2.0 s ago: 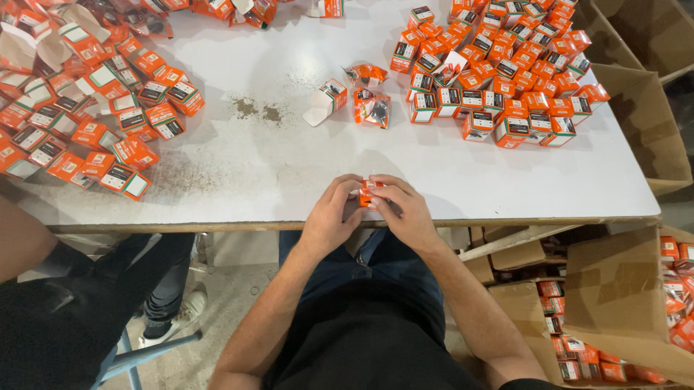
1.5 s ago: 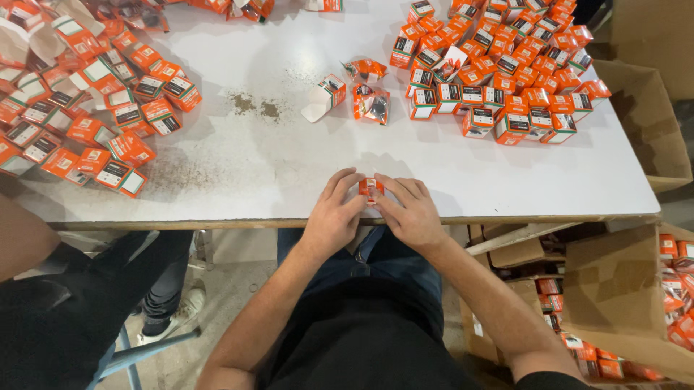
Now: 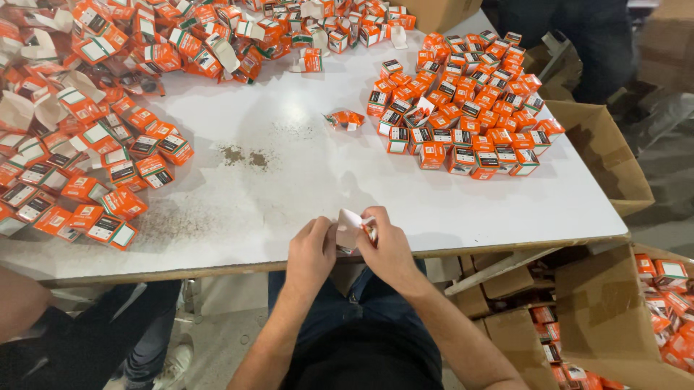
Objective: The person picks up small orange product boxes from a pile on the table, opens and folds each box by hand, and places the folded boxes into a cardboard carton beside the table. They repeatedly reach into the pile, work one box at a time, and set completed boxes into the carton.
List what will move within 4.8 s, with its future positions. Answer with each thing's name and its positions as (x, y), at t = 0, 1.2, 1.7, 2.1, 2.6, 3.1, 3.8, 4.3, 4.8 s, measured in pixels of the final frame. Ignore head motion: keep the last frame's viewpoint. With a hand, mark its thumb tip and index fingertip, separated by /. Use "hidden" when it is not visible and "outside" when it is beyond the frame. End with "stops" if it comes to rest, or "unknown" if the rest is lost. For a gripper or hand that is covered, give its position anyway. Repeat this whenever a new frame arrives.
small orange product box: (347, 232) (342, 228) (349, 233) (350, 229) (351, 227) (353, 229) (352, 230) (393, 186) (431, 145)
orange plastic parts packet: (370, 230) (350, 225) (348, 231) (347, 235) hidden hidden hidden hidden hidden
orange plastic parts packet: (346, 119) (346, 119) (346, 119) (346, 119) (346, 119) (346, 119) (346, 119) (346, 119) (340, 103)
left hand: (333, 230)/(329, 226) (347, 246)/(340, 207) (354, 249)/(342, 214) (352, 249)/(342, 226) (348, 247)/(347, 229) (350, 250)/(341, 237) (348, 248)/(345, 234) (350, 237)/(343, 218) (317, 58)/(305, 40)
right hand: (357, 230)/(364, 214) (364, 249)/(348, 237) (356, 219)/(352, 209) (354, 240)/(353, 222) (355, 241)/(356, 218) (356, 234)/(359, 214) (353, 244)/(350, 233) (375, 143)/(377, 126) (331, 98)/(335, 88)

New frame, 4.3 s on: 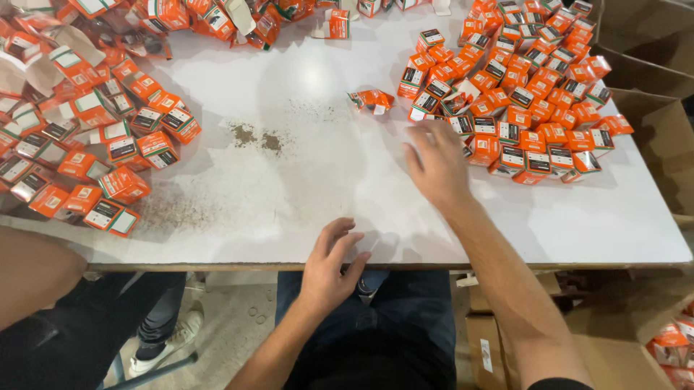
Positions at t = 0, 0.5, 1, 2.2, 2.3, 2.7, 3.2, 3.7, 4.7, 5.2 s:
small orange product box: (418, 188) (469, 142) stops
small orange product box: (336, 24) (336, 24) (352, 15) (383, 195) (383, 193) (379, 207) (375, 207) (382, 208) (388, 206) (381, 210)
orange plastic parts packet: (372, 101) (367, 86) (371, 83) (415, 197) (412, 196) (419, 224) (380, 215) (381, 214) hidden hidden
left hand: (368, 254)/(361, 233) (343, 35)/(330, 11) outside (377, 236)/(367, 220) (385, 235)/(371, 213) (372, 235)/(374, 199) (375, 238)/(374, 193) (375, 237)/(375, 213) (376, 236)/(379, 222) (376, 234)/(366, 219)
right hand: (405, 145)/(409, 126) (356, 83)/(362, 70) (372, 82)/(370, 69) (398, 193)/(401, 182) (397, 191)/(400, 181) (413, 240)/(422, 199) (388, 228)/(385, 196) (392, 218)/(388, 205) (394, 212)/(398, 193) (383, 225)/(383, 205)

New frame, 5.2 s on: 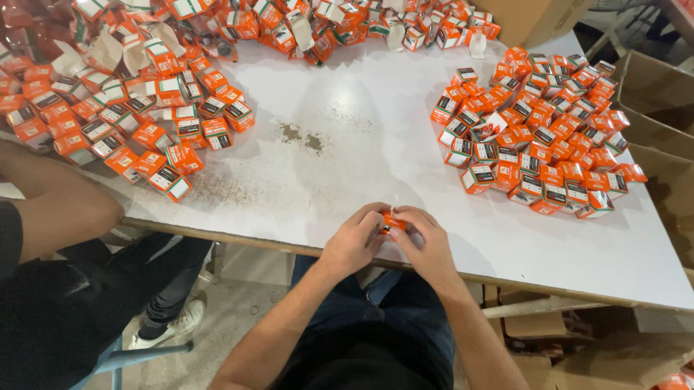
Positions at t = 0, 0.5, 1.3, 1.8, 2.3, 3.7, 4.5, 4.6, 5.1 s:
small orange product box: (391, 223) (392, 219) (453, 113) stops
small orange product box: hidden hidden hidden hidden hidden (312, 108) (389, 165) (388, 163) (398, 169)
orange plastic parts packet: hidden hidden hidden hidden (384, 66) (435, 47) (414, 171) (415, 166) (413, 165)
orange plastic parts packet: hidden hidden hidden hidden (377, 73) (392, 89) stops
orange plastic parts packet: hidden hidden hidden hidden (354, 99) (351, 85) stops
left hand: (387, 239)/(381, 224) (383, 237)/(389, 225) (333, 30)/outside (352, 27)/outside (387, 74)/(379, 41) (320, 130)/(297, 106) (375, 176)/(386, 159) (374, 173)/(380, 160) (400, 181)/(396, 162)
right hand: (393, 232)/(396, 215) (397, 236)/(394, 221) (442, 225)/(446, 206) (437, 203)/(440, 189) (416, 134)/(415, 122) (429, 36)/(452, 9) (402, 168)/(408, 159) (405, 164)/(410, 153) (405, 162)/(405, 152)

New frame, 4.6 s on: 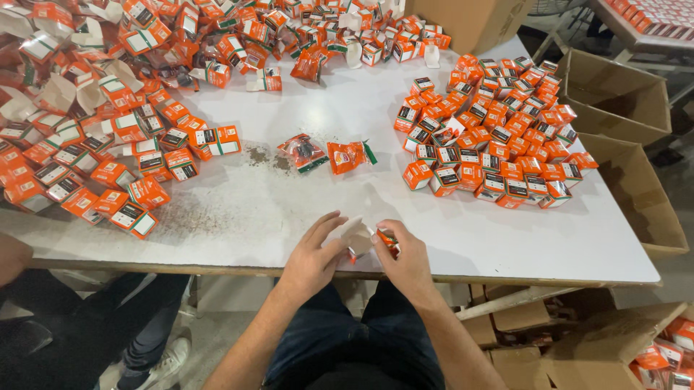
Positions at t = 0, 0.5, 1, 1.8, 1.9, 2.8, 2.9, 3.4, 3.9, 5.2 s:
small orange product box: (356, 241) (367, 244) (344, 248) (358, 245) (359, 245) (368, 246) (366, 245) (371, 248) (368, 251) (411, 202)
orange plastic parts packet: (386, 239) (384, 236) (396, 251) (418, 264) (410, 250) (371, 245) (371, 246) (372, 249) hidden hidden
left hand: (340, 255)/(345, 241) (371, 258)/(364, 238) (358, 263)/(340, 246) (373, 271)/(363, 218) (373, 271)/(360, 215) (366, 269)/(361, 239) (363, 268)/(353, 241) (364, 272)/(364, 249) (362, 272)/(359, 253) (362, 257)/(353, 221)
right hand: (375, 238)/(379, 224) (374, 234)/(374, 221) (398, 259)/(388, 244) (416, 261)/(419, 239) (418, 249)/(432, 227) (365, 266)/(364, 245) (364, 264)/(361, 246) (386, 261)/(399, 235) (378, 247)/(372, 239) (409, 217)/(409, 193)

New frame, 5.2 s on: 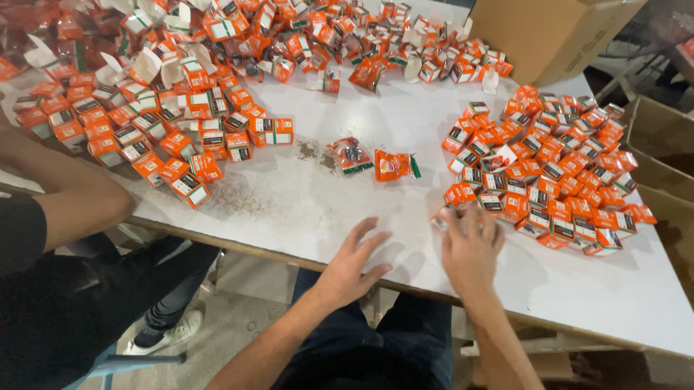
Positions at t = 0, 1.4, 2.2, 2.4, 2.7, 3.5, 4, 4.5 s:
small orange product box: (445, 219) (482, 233) stops
small orange product box: (281, 131) (403, 275) (404, 276) (401, 274) (402, 263) (398, 263) (396, 273) (400, 266)
orange plastic parts packet: (394, 166) (437, 288) (430, 286) (430, 276) (429, 278) (395, 270) (395, 275) hidden
left hand: (386, 262)/(385, 226) (395, 293)/(395, 258) (383, 287)/(386, 273) (396, 299)/(388, 276) (393, 280)/(400, 247) (390, 283)/(395, 257) (387, 292)/(394, 264) (389, 287)/(399, 267)
right hand: (439, 233)/(443, 209) (430, 282)/(431, 257) (422, 267)/(423, 254) (417, 260)/(421, 249) (427, 288)/(435, 259) (399, 268)/(399, 252) (400, 273)/(398, 258) (400, 278)/(402, 259)

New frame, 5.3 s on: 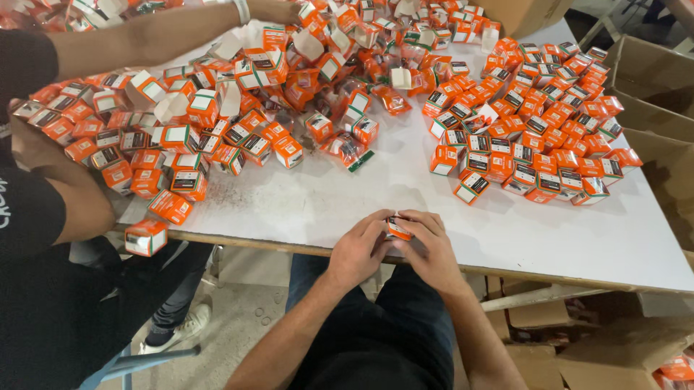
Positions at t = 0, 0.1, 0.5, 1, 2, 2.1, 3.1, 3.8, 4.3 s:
small orange product box: (398, 229) (398, 229) (396, 232) (402, 236) (391, 226) (397, 220) (444, 173) stops
orange plastic parts packet: (349, 151) (349, 151) (349, 151) (349, 151) (349, 151) (349, 151) (346, 151) (372, 210) (370, 228)
left hand: (390, 246)/(387, 223) (391, 246)/(387, 220) (389, 247)/(391, 234) (387, 246)/(390, 223) (113, 138)/(108, 131) (60, 164)/(56, 159) (346, 180)/(340, 165) (379, 317)/(382, 315) (326, 226)/(331, 224)
right hand: (398, 244)/(398, 223) (398, 241)/(398, 222) (404, 244)/(399, 228) (414, 239)/(402, 224) (408, 258)/(403, 248) (404, 252)/(398, 243) (344, 163)/(336, 135) (370, 217)/(371, 202) (362, 220)/(362, 221)

